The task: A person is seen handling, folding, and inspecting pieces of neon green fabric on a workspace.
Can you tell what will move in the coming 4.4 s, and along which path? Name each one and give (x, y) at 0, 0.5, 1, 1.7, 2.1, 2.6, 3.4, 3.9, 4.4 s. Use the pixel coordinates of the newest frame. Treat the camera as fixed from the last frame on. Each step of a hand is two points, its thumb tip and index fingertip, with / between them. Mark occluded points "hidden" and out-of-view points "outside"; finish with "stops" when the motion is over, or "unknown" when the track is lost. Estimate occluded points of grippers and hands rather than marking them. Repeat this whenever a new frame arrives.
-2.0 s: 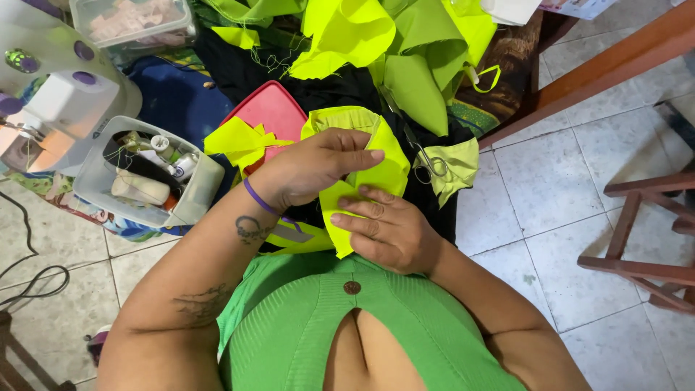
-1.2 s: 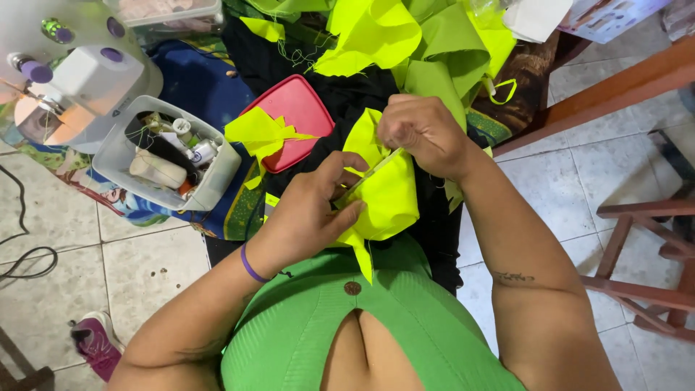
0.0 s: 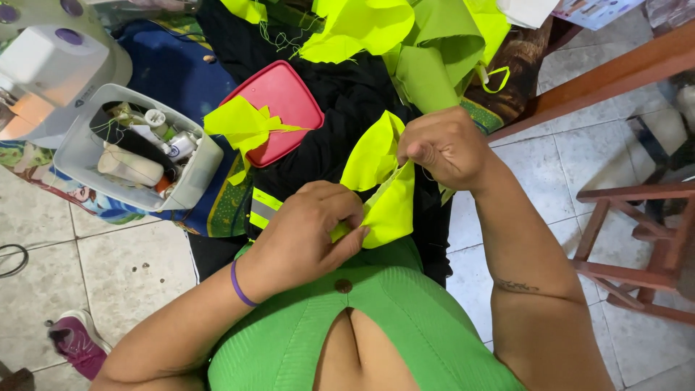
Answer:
black and neon yellow garment: (369, 174) (365, 175) (368, 179) (384, 179) (390, 181) (383, 164) (351, 141) (381, 138) (378, 147)
left hand: (368, 229)/(356, 229) (381, 247)/(369, 248) (410, 300)/(397, 276) (400, 210)/(367, 191) (389, 198)/(376, 194) (325, 103)/(309, 117) (292, 137)/(281, 127) (357, 109)/(368, 91) (351, 127)/(338, 97)
right hand: (403, 140)/(402, 167) (400, 167)/(409, 157) (428, 157)/(432, 168) (409, 169)/(415, 155) (425, 181)/(438, 141) (467, 112)/(451, 110) (468, 106)/(463, 110) (430, 145)/(425, 137) (420, 162)/(416, 131)

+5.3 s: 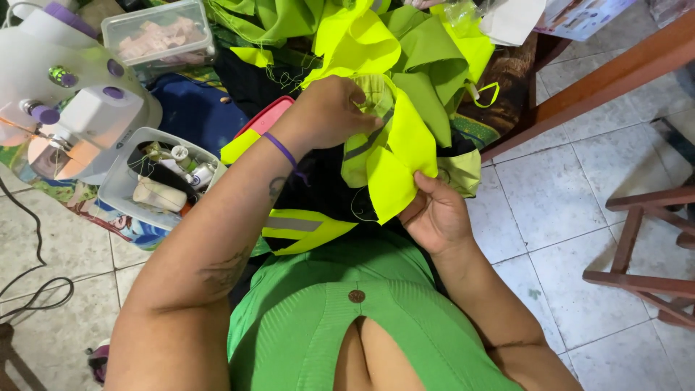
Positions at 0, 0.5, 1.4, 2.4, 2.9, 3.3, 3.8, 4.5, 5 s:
black and neon yellow garment: (375, 163) (370, 160) (343, 177) (341, 188) (353, 184) (348, 190) (350, 189) (354, 177) (362, 181)
left hand: (383, 122)/(362, 102) (382, 133)/(365, 127) (321, 198)/(340, 177) (289, 158)/(360, 165) (281, 167)/(387, 181) (286, 152)/(396, 182) (300, 143)/(389, 181) (296, 130)/(392, 162) (355, 166)/(377, 171)
right hand: (417, 175)/(406, 150) (428, 136)/(418, 115) (395, 186)/(391, 173) (376, 235)/(394, 224) (336, 228)/(345, 231) (330, 258)/(336, 259) (324, 256)/(332, 261) (348, 216)/(354, 220) (317, 242)/(327, 229)

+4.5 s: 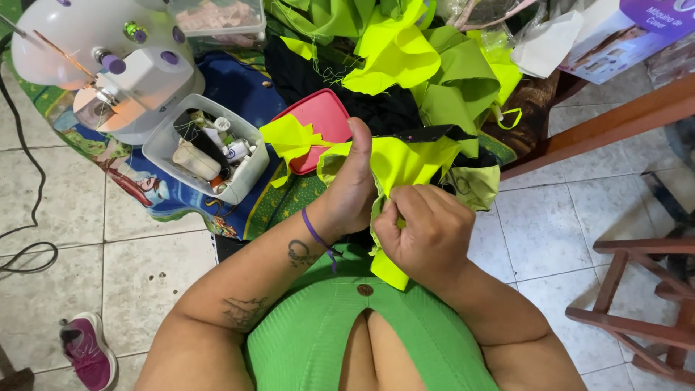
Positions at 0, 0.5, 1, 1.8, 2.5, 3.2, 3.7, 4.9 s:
black and neon yellow garment: (402, 165) (405, 172) (389, 176) (386, 189) (387, 191) (386, 191) (385, 182) (387, 176)
left hand: (356, 114)/(440, 156) (397, 158)/(415, 167) (355, 176)/(374, 146) (340, 147)/(356, 147) (331, 142)/(357, 141) (340, 145)/(366, 146) (352, 150)/(365, 138) (343, 127)/(356, 123)
right hand: (391, 200)/(395, 205) (360, 219)/(367, 211) (430, 187)/(417, 184) (439, 201)/(444, 197) (459, 206)/(489, 223) (462, 168)/(498, 184) (452, 152)/(484, 173) (394, 209)/(398, 185)

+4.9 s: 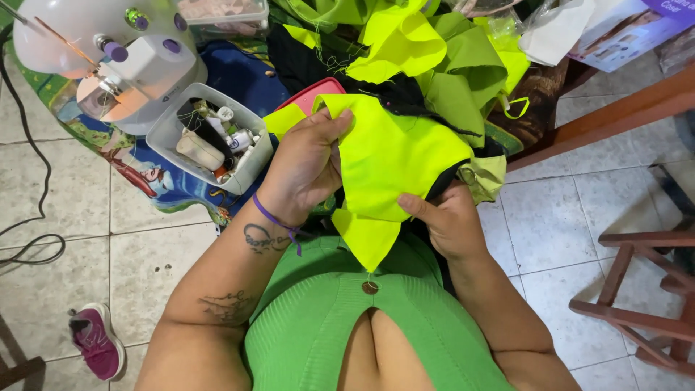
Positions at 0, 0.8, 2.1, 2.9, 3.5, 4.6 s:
black and neon yellow garment: (391, 163) (392, 157) (398, 145) (401, 137) (401, 148) (404, 157)
left hand: (346, 114)/(360, 110) (373, 137)/(387, 132) (383, 133)/(395, 128) (388, 140)/(399, 138) (382, 131)/(396, 131) (384, 125)/(396, 120)
right hand: (398, 196)/(402, 172) (398, 266)/(448, 203) (413, 185)/(394, 183) (392, 153)/(388, 161) (368, 210)/(363, 213) (389, 270)/(382, 268)

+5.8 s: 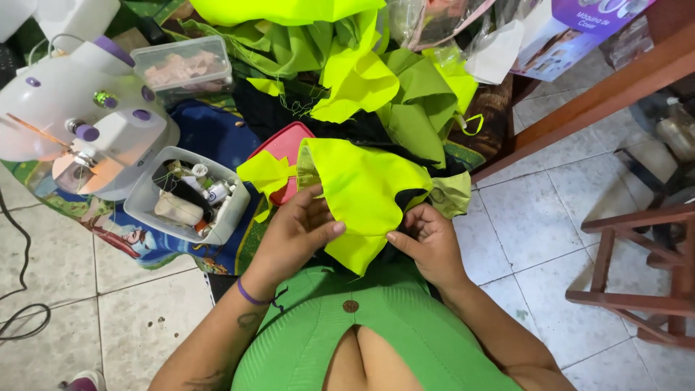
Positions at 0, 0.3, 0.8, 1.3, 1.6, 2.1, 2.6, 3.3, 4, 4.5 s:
black and neon yellow garment: (364, 185) (357, 176) (334, 165) (345, 152) (356, 146) (358, 146) (345, 148) (282, 146) (359, 8) outside
metal scissors: (435, 190) (431, 188) (423, 185) (415, 182) (402, 168) (487, 113) (473, 129) stops
left hand: (348, 228)/(340, 183) (325, 230)/(320, 209) (325, 250)/(299, 187) (329, 213)/(312, 187) (332, 211)/(317, 180) (332, 213)/(316, 180) (336, 214)/(316, 178) (375, 215)/(336, 177) (376, 164)/(366, 118) (328, 185)/(321, 135)
right hand: (389, 234)/(408, 227) (406, 216)/(435, 188) (383, 198)/(378, 183) (407, 185)/(409, 164) (406, 184)/(411, 163) (487, 131)/(493, 129) (405, 167)/(414, 144) (351, 198)/(352, 164) (344, 201)/(370, 123) (396, 74)/(443, 22)

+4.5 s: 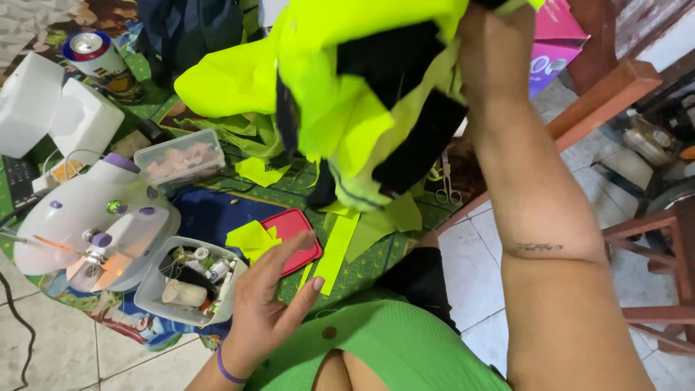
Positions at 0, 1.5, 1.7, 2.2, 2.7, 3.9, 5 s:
black and neon yellow garment: (380, 87) (345, 77) stops
large neon yellow and olive fabric: (228, 92) (228, 92) (239, 93) (219, 132) (279, 186) (298, 179) (315, 196)
plastic tub of sewing threads: (192, 281) (192, 281) (192, 281) (192, 281) (190, 287) (170, 92) (184, 120)
left hand: (320, 278)/(309, 236) (301, 284)/(297, 272) (301, 285)/(298, 273) (295, 291)/(299, 285) (234, 319)/(202, 316) (155, 105)/(130, 58) (275, 165)/(253, 138)
right hand: (371, 150)/(404, 103) (325, 120)/(325, 115) (315, 142)/(315, 125) (380, 58)/(375, 48) (443, 180)/(420, 170) (375, 292)/(356, 267) (391, 212)/(404, 195)

